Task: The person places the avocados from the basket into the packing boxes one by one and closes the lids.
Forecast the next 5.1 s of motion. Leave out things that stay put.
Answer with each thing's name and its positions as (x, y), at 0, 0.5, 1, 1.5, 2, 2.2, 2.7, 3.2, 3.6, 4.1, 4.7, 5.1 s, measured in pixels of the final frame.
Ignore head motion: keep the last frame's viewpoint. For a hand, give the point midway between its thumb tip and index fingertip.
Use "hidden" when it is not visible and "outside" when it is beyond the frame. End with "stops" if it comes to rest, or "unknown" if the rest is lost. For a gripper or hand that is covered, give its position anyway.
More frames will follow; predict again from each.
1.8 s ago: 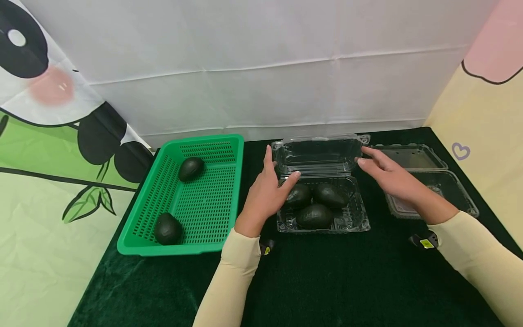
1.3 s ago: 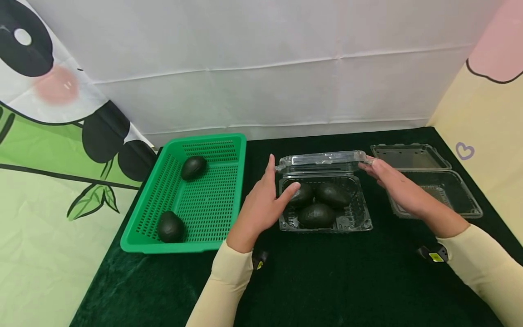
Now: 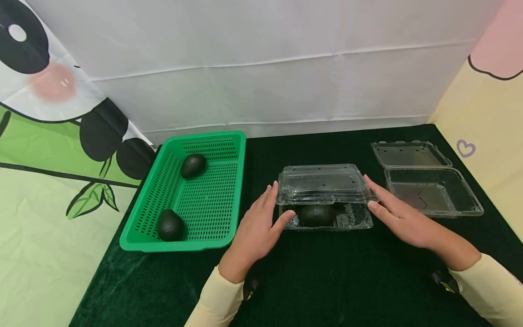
left hand: (277, 195) (279, 206) (281, 214) (274, 206) (267, 201) (268, 203) (274, 206) (277, 208) stops
right hand: (359, 189) (356, 200) (355, 207) (356, 205) (364, 200) (361, 202) (356, 204) (356, 205) stops

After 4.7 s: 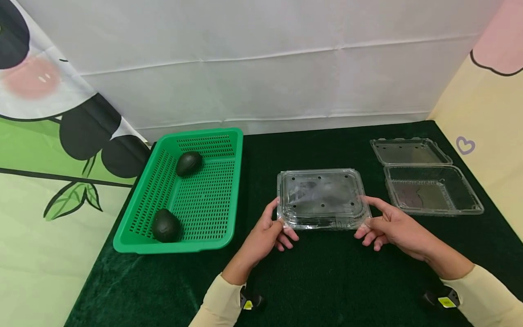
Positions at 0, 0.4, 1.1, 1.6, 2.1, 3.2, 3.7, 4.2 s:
clear plastic clamshell box: (323, 199) (323, 199) (322, 200) (322, 200) (322, 197) (315, 159) stops
left hand: (276, 206) (276, 206) (272, 209) (274, 209) (274, 207) (270, 170) stops

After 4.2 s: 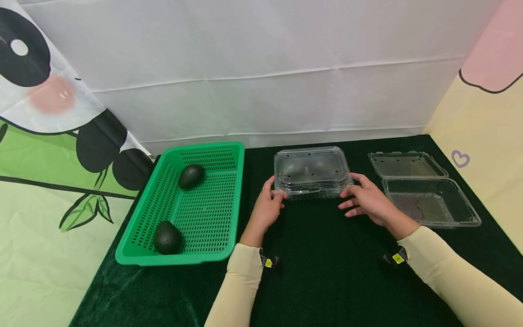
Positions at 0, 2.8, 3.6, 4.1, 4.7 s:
clear plastic clamshell box: (422, 189) hidden (413, 219) (403, 240) (390, 253)
left hand: (271, 182) (187, 208) (174, 233) (176, 235) (178, 230)

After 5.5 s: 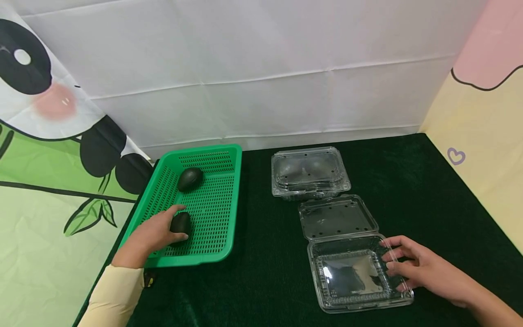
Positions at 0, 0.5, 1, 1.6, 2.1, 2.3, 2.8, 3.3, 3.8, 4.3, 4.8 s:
clear plastic clamshell box: (351, 253) (342, 255) (338, 254) stops
dark green avocado: (178, 225) (178, 216) (196, 203) (264, 218) (313, 249) (326, 259) (327, 268) (328, 270) (327, 272) (326, 276) (326, 276)
left hand: (181, 222) (180, 215) (199, 202) (262, 220) (311, 251) (323, 261) (328, 267) (328, 265) (326, 266) (311, 254) (279, 217)
right hand: (377, 250) (368, 251) (364, 252) stops

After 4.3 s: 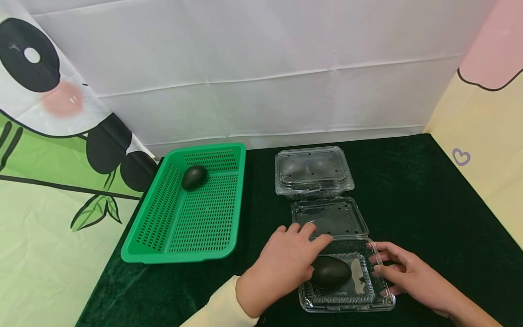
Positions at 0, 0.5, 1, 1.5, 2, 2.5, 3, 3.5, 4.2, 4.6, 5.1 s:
dark green avocado: (195, 178) (195, 178) (198, 176) (200, 174) (198, 175) (199, 177) (201, 182) (202, 174) (233, 165) (277, 185) (322, 222)
left hand: (314, 253) (282, 215) (226, 172) (200, 169) (196, 174) (196, 178) (198, 183) (201, 174) (233, 165) (276, 186) (320, 225)

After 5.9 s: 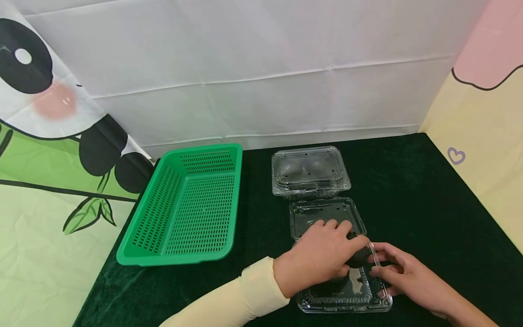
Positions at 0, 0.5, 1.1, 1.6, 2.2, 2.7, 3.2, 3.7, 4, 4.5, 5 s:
clear plastic clamshell box: (336, 254) (336, 255) (336, 255) (336, 255) (336, 255) (336, 255) (337, 257) (334, 246) (327, 232) (326, 233) (327, 242)
dark green avocado: (355, 253) (353, 272) (351, 266) stops
left hand: (350, 257) (349, 259) (334, 242) (303, 224) (295, 224) (296, 228) unknown
right hand: (363, 255) (363, 254) (363, 254) (370, 240) (356, 214) (355, 217) (358, 219) (359, 212) (358, 203) (359, 203) (367, 217)

